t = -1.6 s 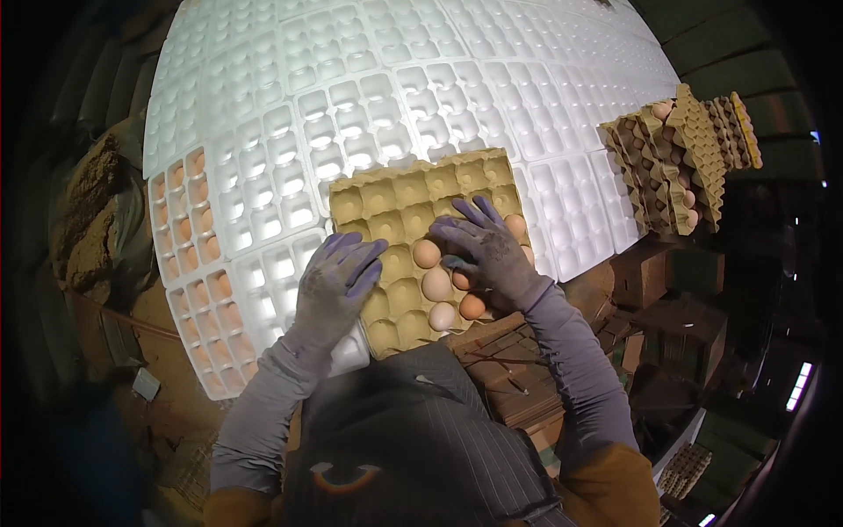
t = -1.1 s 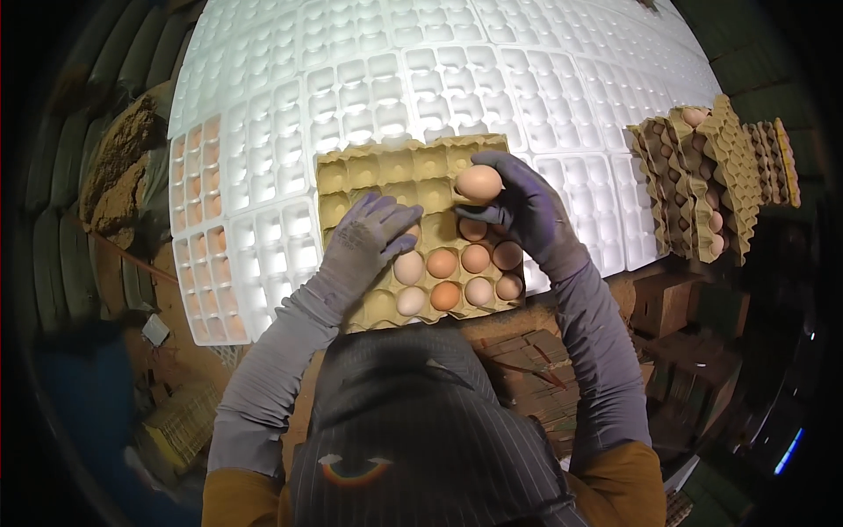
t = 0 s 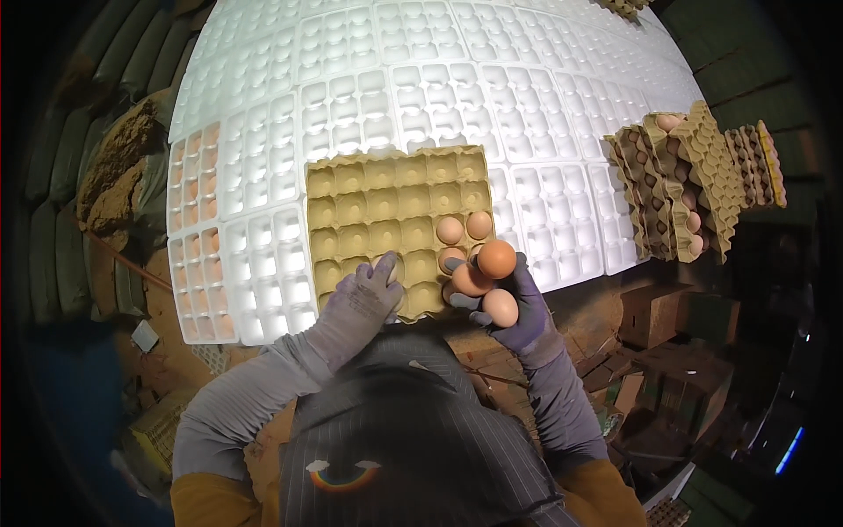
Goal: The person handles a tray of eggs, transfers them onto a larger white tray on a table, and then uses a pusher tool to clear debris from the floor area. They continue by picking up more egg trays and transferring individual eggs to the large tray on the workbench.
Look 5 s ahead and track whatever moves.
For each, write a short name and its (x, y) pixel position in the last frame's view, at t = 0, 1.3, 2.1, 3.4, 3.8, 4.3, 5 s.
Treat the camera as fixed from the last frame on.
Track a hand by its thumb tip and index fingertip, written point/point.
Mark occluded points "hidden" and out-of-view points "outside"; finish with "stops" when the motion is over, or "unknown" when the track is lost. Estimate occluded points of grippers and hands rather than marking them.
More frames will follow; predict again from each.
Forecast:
handful of brown eggs: (393, 273) (192, 132) (208, 121) hidden hidden hidden hidden
handful of brown eggs: (490, 281) (232, 130) (237, 110) hidden hidden hidden hidden
handful of brown eggs: hidden hidden (371, 219) (458, 258) (444, 276) (289, 211) (235, 89)
handful of brown eggs: hidden hidden (385, 211) (511, 262) (537, 274) (387, 185) (270, 73)
left hand: (389, 304)/(390, 292) (192, 117)/(194, 109) (189, 108)/(187, 110) (451, 263)/(444, 232) (446, 312)/(439, 286) (283, 198)/(308, 200) (238, 105)/(237, 90)
right hand: (520, 253)/(470, 256) (198, 128)/(197, 119) (262, 246)/(263, 216) (498, 290)/(494, 262) (545, 268)/(512, 260) (387, 202)/(379, 168) (278, 70)/(287, 55)

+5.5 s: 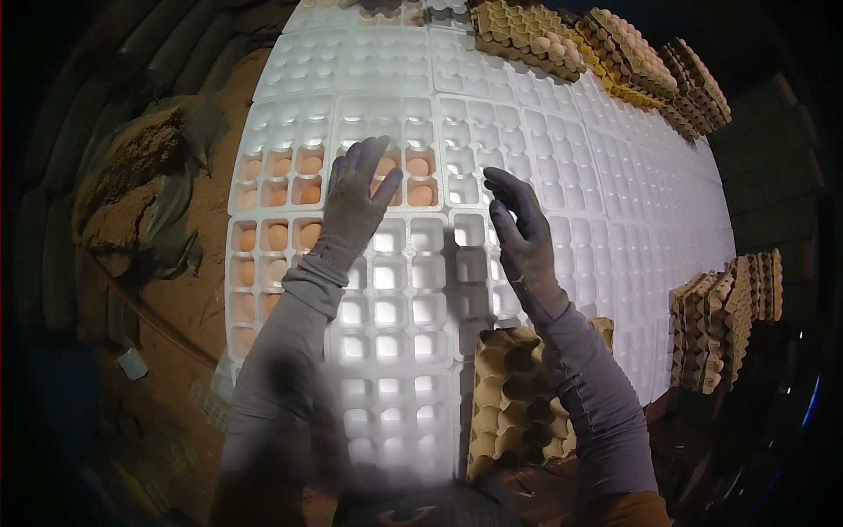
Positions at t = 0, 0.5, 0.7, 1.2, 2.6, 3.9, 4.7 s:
yellow cardboard egg tray: (527, 398) (533, 383) (655, 348) (762, 321) (745, 319) hidden hidden
yellow cardboard egg tray: hidden hidden hidden hidden hidden (697, 324) (673, 354)
left hand: (395, 174)/(383, 142) (473, 441)/(437, 404) (582, 440)/(558, 390) (642, 405)/(639, 369) (623, 399)/(624, 362) (670, 331)/(657, 325) (611, 373)/(608, 355)
right hand: (493, 208)/(489, 173) (593, 399)/(587, 371) (692, 386)/(696, 357) (756, 374)/(755, 361) (711, 349)/(743, 320) (712, 321)/(714, 300) (716, 343)/(699, 329)

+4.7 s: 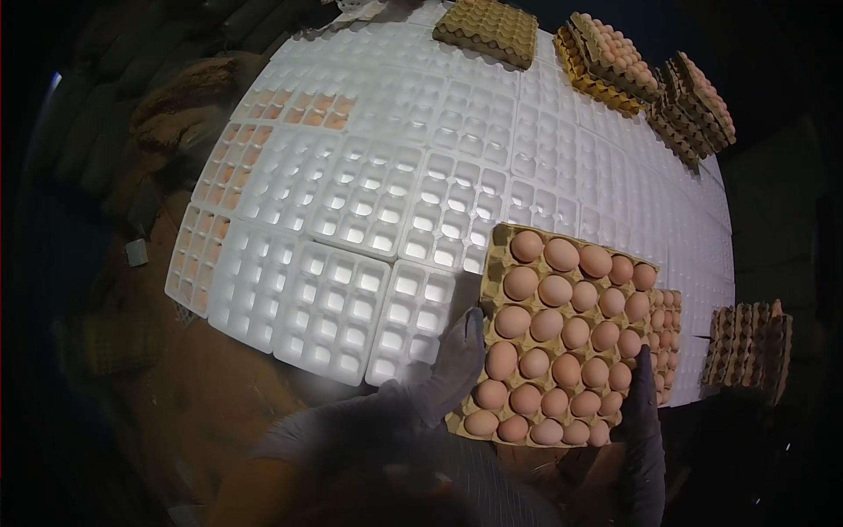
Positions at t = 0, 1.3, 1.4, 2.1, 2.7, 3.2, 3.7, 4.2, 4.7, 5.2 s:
yellow cardboard egg tray: (558, 336) (479, 325) stops
handful of brown eggs: hidden (444, 268) (445, 267) (358, 301) (219, 309) (243, 300) (229, 301) stops
handful of brown eggs: hidden (475, 276) (474, 277) (489, 306) (270, 331) (260, 315) stops
handful of brown eggs: hidden hidden hidden hidden hidden hidden hidden (414, 354) (411, 367) (395, 364)
handful of brown eggs: hidden hidden hidden hidden hidden hidden hidden (493, 352) (479, 371) (479, 377)
left hand: (473, 335)/(478, 315) (447, 254)/(441, 249) (445, 264)/(442, 248) (367, 316)/(375, 281) (222, 321)/(220, 301) (253, 292)/(259, 267) (356, 328)/(370, 301) (425, 349)/(446, 319) (410, 366)/(417, 337) (409, 394)/(403, 365)
right hand: (644, 356)/(626, 335) (479, 296)/(491, 274) (478, 299)/(489, 276) (490, 323)/(490, 302) (274, 347)/(266, 324) (264, 308)/(257, 277) (402, 368)/(410, 344) (472, 351)/(474, 341) (465, 396)/(460, 376) (480, 382)/(470, 365)

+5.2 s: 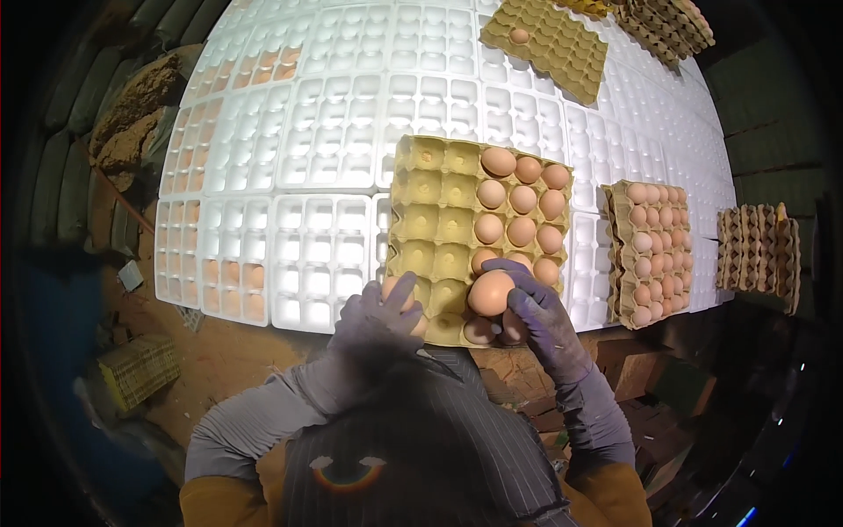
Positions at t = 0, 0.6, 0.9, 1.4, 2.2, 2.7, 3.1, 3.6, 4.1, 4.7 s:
handful of brown eggs: (402, 300) (201, 243) (209, 235) (215, 221) hidden hidden hidden hidden hidden hidden
handful of brown eggs: (495, 296) (273, 246) (242, 251) (264, 226) hidden hidden hidden hidden hidden hidden
handful of brown eggs: hidden hidden hidden hidden (468, 174) (524, 171) (509, 192) (260, 223) (231, 180) (231, 172)
handful of brown eggs: hidden hidden hidden hidden (531, 180) (558, 183) (554, 200) (327, 196) (257, 185) (269, 162)
left hand: (424, 331)/(411, 301) (222, 255)/(212, 235) (225, 225)/(226, 203) (261, 206)/(260, 174) (499, 166)/(492, 152) (535, 192)/(536, 172) (509, 171)/(515, 184) (247, 207)/(265, 211) (240, 156)/(242, 140) (282, 143)/(285, 118)
right hand: (498, 301)/(483, 285) (278, 268)/(265, 238) (243, 255)/(233, 236) (284, 259)/(281, 223) (537, 178)/(538, 150) (564, 184)/(571, 192) (553, 219)/(561, 194) (319, 213)/(320, 183) (257, 182)/(247, 167) (289, 281)/(285, 254)

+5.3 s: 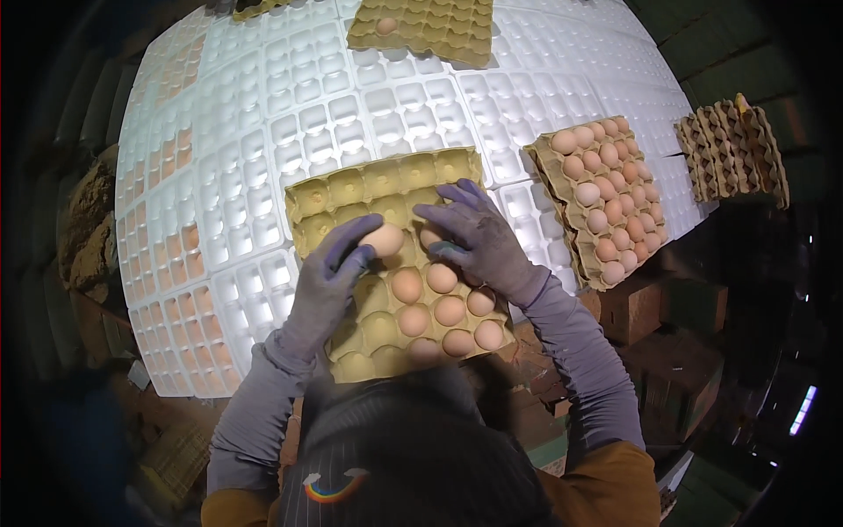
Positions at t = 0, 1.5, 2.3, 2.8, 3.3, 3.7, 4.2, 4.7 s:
handful of brown eggs: (382, 241) (243, 304) (149, 225) hidden hidden hidden hidden hidden
handful of brown eggs: (433, 237) (314, 249) (175, 212) (188, 207) hidden hidden hidden hidden
handful of brown eggs: hidden hidden hidden (333, 330) (411, 328) (405, 314) (434, 349) (402, 326)
handful of brown eggs: hidden hidden hidden (353, 314) (442, 317) (479, 301) (494, 306) (523, 289)
left hand: (376, 252)/(381, 231) (228, 284)/(277, 285) (158, 198)/(157, 182) (185, 177)/(178, 156) (411, 332)/(412, 299) (373, 309)/(386, 292) (437, 357)/(436, 328) (419, 339)/(413, 301)
right hand: (442, 236)/(434, 200) (317, 209)/(309, 241) (173, 205)/(164, 194) (213, 334)/(199, 317) (451, 320)/(443, 295) (479, 310)/(478, 279) (490, 342)/(494, 321) (549, 255)/(497, 265)

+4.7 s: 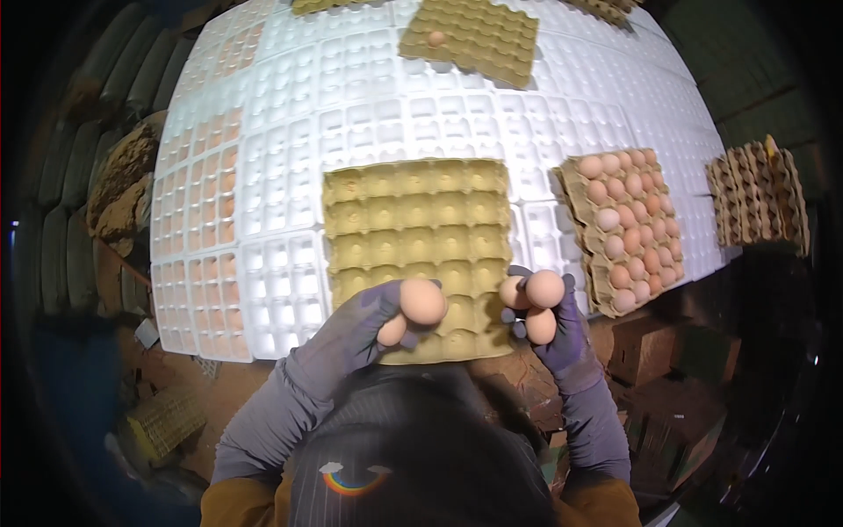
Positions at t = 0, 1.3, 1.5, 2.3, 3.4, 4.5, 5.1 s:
yellow cardboard egg tray: (419, 257) (419, 257) (419, 257) (183, 251) (171, 283) stops
cardboard tray of eggs: hidden hidden hidden (403, 265) (420, 261) stops
handful of brown eggs: (412, 310) (267, 101) (252, 102) hidden hidden hidden hidden
handful of brown eggs: (535, 300) (290, 90) (287, 95) hidden hidden hidden hidden
handful of brown eggs: hidden hidden hidden hidden (347, 236) (309, 246) (277, 248)
handful of brown eggs: hidden hidden hidden hidden (390, 230) (451, 256) (395, 221)
left hand: (427, 328)/(428, 295) (287, 94)/(280, 77) (275, 117)/(266, 96) (198, 323)/(184, 321) (348, 229)/(346, 216) (316, 231)/(325, 204) (255, 223)/(292, 237)
right hand: (565, 273)/(514, 275) (298, 89)/(292, 72) (356, 103)/(349, 76) (481, 256)/(490, 208) (391, 245)/(396, 222) (473, 224)/(420, 233) (399, 201)/(379, 202)

